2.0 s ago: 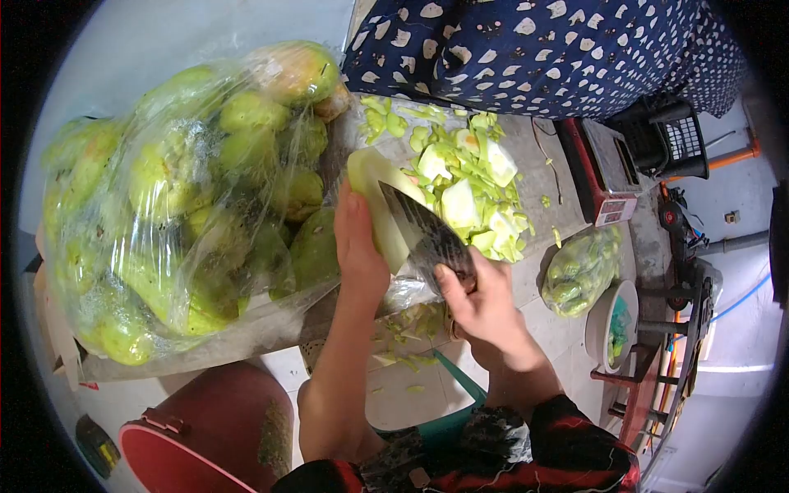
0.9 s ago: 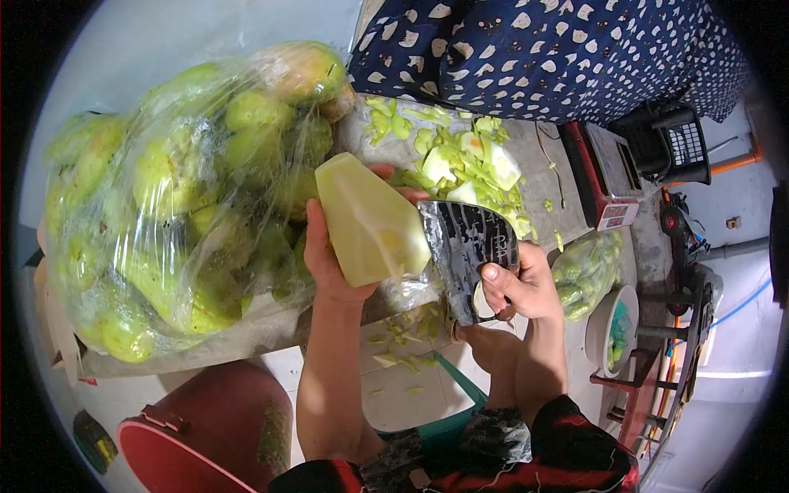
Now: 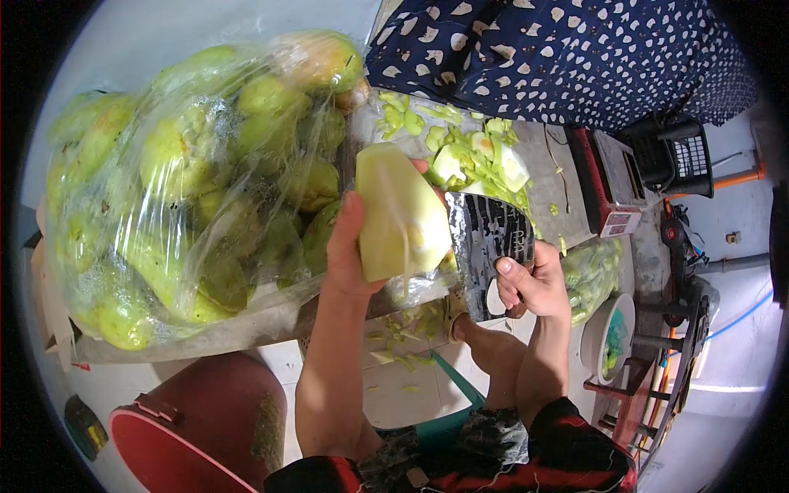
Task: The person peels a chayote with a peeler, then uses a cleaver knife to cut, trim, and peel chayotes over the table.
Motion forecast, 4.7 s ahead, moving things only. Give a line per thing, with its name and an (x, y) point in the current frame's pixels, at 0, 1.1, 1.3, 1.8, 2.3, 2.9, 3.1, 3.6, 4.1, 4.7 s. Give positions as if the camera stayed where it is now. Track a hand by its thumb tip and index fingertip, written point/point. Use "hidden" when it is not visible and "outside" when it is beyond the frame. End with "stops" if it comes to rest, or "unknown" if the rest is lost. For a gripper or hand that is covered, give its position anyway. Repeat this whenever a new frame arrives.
black patterned cleaver: (489, 246) (489, 243) (488, 243) (486, 246) (482, 242) (479, 240) (479, 239) (478, 238) (475, 234) (470, 230)
pale peeled chayote: (399, 213) (416, 221) (422, 223) (429, 226) (430, 226) (430, 223) (429, 221) (431, 222) (430, 214) (420, 209)
left hand: (335, 194)/(421, 168) (371, 202)/(435, 174) (385, 205)/(442, 177) (406, 202)/(448, 182) (405, 189)/(446, 180) (406, 190)/(441, 178) (396, 185)/(436, 174) (407, 190)/(441, 184) (415, 186)/(431, 183) (421, 188)/(407, 172)
right hand: (499, 263)/(508, 272) (495, 261)/(503, 272) (493, 261)/(502, 275) (488, 266)/(494, 274) (483, 262)/(493, 273) (482, 258)/(495, 273) (478, 258)/(490, 273) (479, 258)/(487, 270) (473, 252)/(481, 266) (470, 251)/(476, 264)

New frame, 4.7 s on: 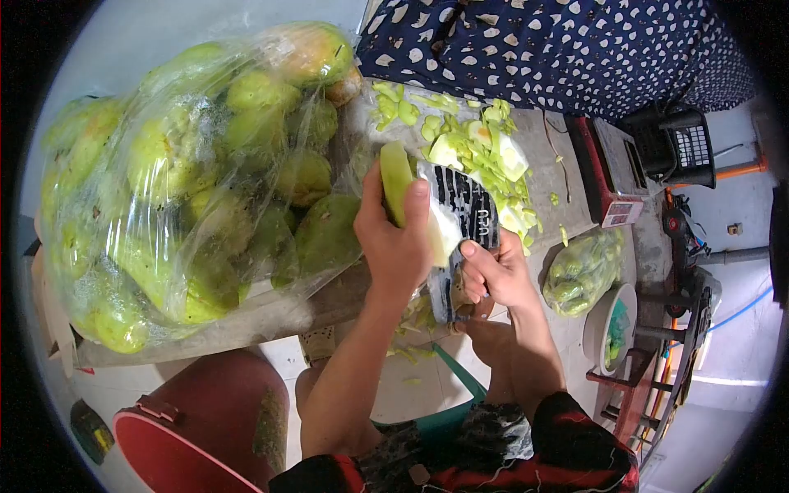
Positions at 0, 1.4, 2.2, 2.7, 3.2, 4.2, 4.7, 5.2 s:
black patterned cleaver: (466, 222) (535, 192) (548, 192) (562, 197) (574, 209) (563, 207) (560, 211) (576, 210)
pale peeled chayote: (413, 201) (456, 215) (401, 199) (311, 238) (204, 468) hidden hidden hidden
left hand: (412, 179)/(399, 163) (470, 260)/(470, 183) (390, 177)/(407, 163) (233, 230)/(314, 184) (170, 462)/(164, 451) (288, 167)/(305, 128) (258, 149)/(252, 105) (252, 147)/(247, 100)
right hand: (466, 244)/(473, 257) (529, 210)/(530, 219) (550, 201)/(550, 209) (576, 203)/(574, 211) (596, 214)/(588, 222) (580, 211)/(574, 217) (579, 215)/(574, 220) unknown

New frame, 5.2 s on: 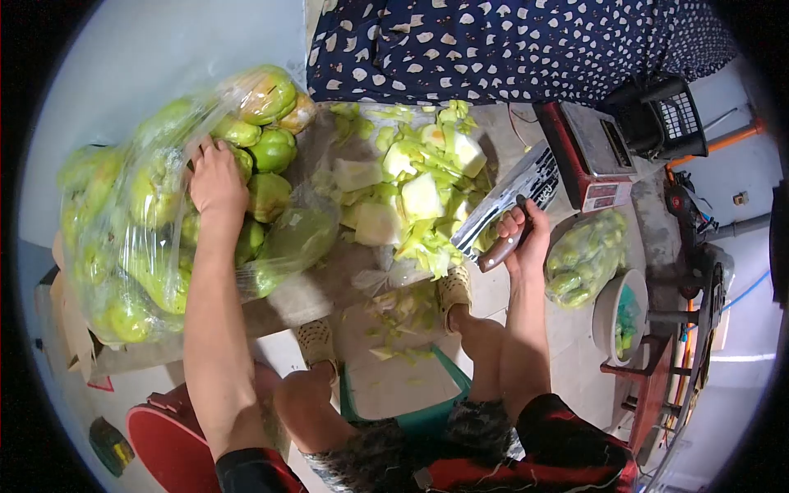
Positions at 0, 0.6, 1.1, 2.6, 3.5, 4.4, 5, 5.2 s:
black patterned cleaver: (520, 195) (536, 189) (398, 265) (487, 214) (393, 274) (457, 189) (410, 259) (410, 260)
green chayote: (229, 164) (380, 196) (375, 219) (342, 225) (381, 219) (351, 217) (385, 217) (386, 216)
left hand: (223, 178)/(216, 142) (403, 241)/(376, 175) (391, 236)/(358, 193) (314, 239)/(332, 181) (396, 233)/(367, 187) (320, 199)/(343, 177) (389, 247)/(372, 191) (389, 246)/(374, 190)

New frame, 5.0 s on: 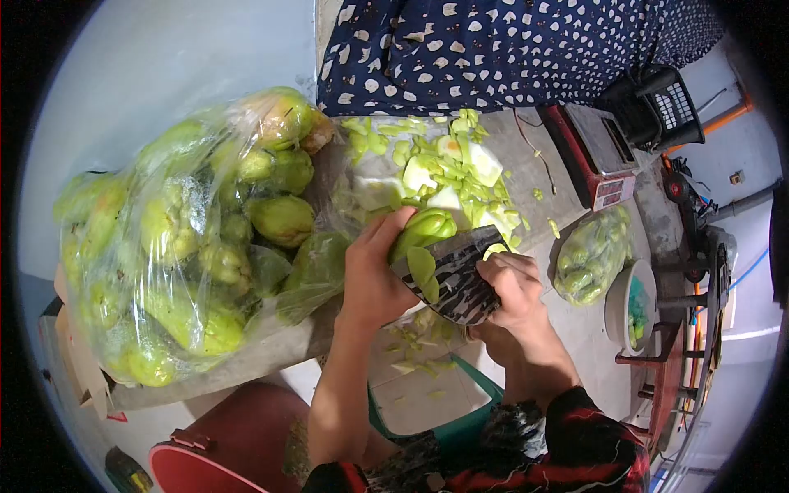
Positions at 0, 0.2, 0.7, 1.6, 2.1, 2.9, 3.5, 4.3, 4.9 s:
black patterned cleaver: (456, 277) (457, 278) (488, 204) (436, 285) (441, 260) (448, 263) (447, 242) (464, 212) (457, 216)
green chayote: (423, 235) (424, 235) (401, 234) (401, 233) (385, 239) (396, 244) (410, 251) (382, 241) (377, 238)
left hand: (433, 266)/(414, 211) (434, 265)/(417, 210) (422, 258)/(403, 215) (382, 224)/(404, 213) (362, 222)/(380, 206) (381, 231)/(392, 204) (386, 235)/(402, 213) (346, 221)/(392, 201) (335, 219)/(382, 195)
right hand: (467, 294)/(480, 266) (471, 294)/(481, 267) (498, 236)/(506, 229) (451, 290)/(459, 279) (449, 273)/(463, 261) (450, 288)/(466, 264) (462, 261)/(466, 252) (471, 236)/(484, 237) (464, 241)/(474, 237)

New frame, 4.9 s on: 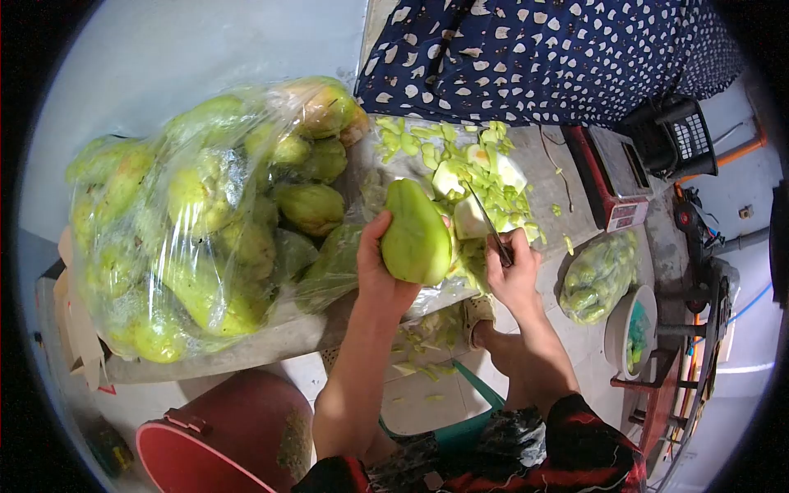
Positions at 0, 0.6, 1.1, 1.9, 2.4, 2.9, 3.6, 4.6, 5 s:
black patterned cleaver: (487, 222) (477, 247) (459, 287) (447, 293) (459, 269) (461, 265) (468, 304) (484, 211) (487, 210)
green chayote: (414, 234) (410, 228) (410, 235) (394, 234) (400, 235) (405, 244) (425, 250) (419, 254) (454, 277)
left hand: (377, 211)/(422, 193) (364, 207)/(404, 192) (372, 220)/(416, 211) (360, 228)/(392, 209) (371, 227)/(389, 198) (388, 236)/(399, 196) (410, 248)/(426, 206) (405, 252)/(425, 197) (464, 311)/(481, 226)
right hand: (491, 247)/(501, 244) (477, 268)/(491, 255) (464, 296)/(477, 283) (451, 301)/(470, 286) (461, 286)/(477, 276) (463, 283)/(477, 271) (470, 316)/(490, 296) (498, 245)/(509, 239) (495, 251)/(508, 223)

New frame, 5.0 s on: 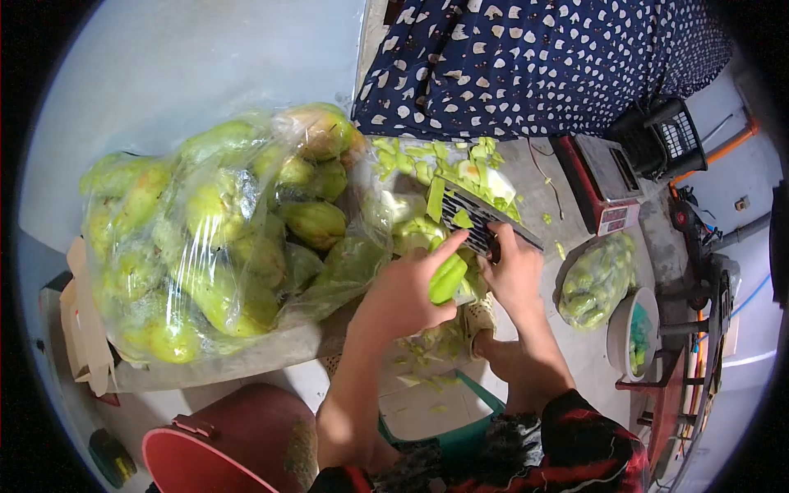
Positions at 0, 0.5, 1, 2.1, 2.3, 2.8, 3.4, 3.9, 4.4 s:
black patterned cleaver: (475, 219) (487, 247) (476, 268) (448, 309) (450, 301) (450, 290) (458, 285) (468, 266) (473, 262)
green chayote: (444, 279) (432, 257) (415, 238) (416, 251) (415, 249) (412, 247) (410, 246) (417, 251) (435, 260)
left hand: (455, 308)/(466, 232) (437, 282)/(438, 213) (387, 219)/(408, 212) (392, 234)/(399, 225) (390, 236)/(400, 226) (380, 233)/(399, 227) (385, 230)/(397, 217) (400, 234)/(406, 216) (421, 241)/(430, 222)
right hand: (484, 257)/(494, 230) (505, 279)/(507, 255) (483, 287)/(490, 266) (462, 303)/(468, 302) (461, 297)/(467, 289) (461, 303)/(467, 283) (470, 292)/(472, 279) (476, 285)/(476, 270) (481, 271)/(482, 262)

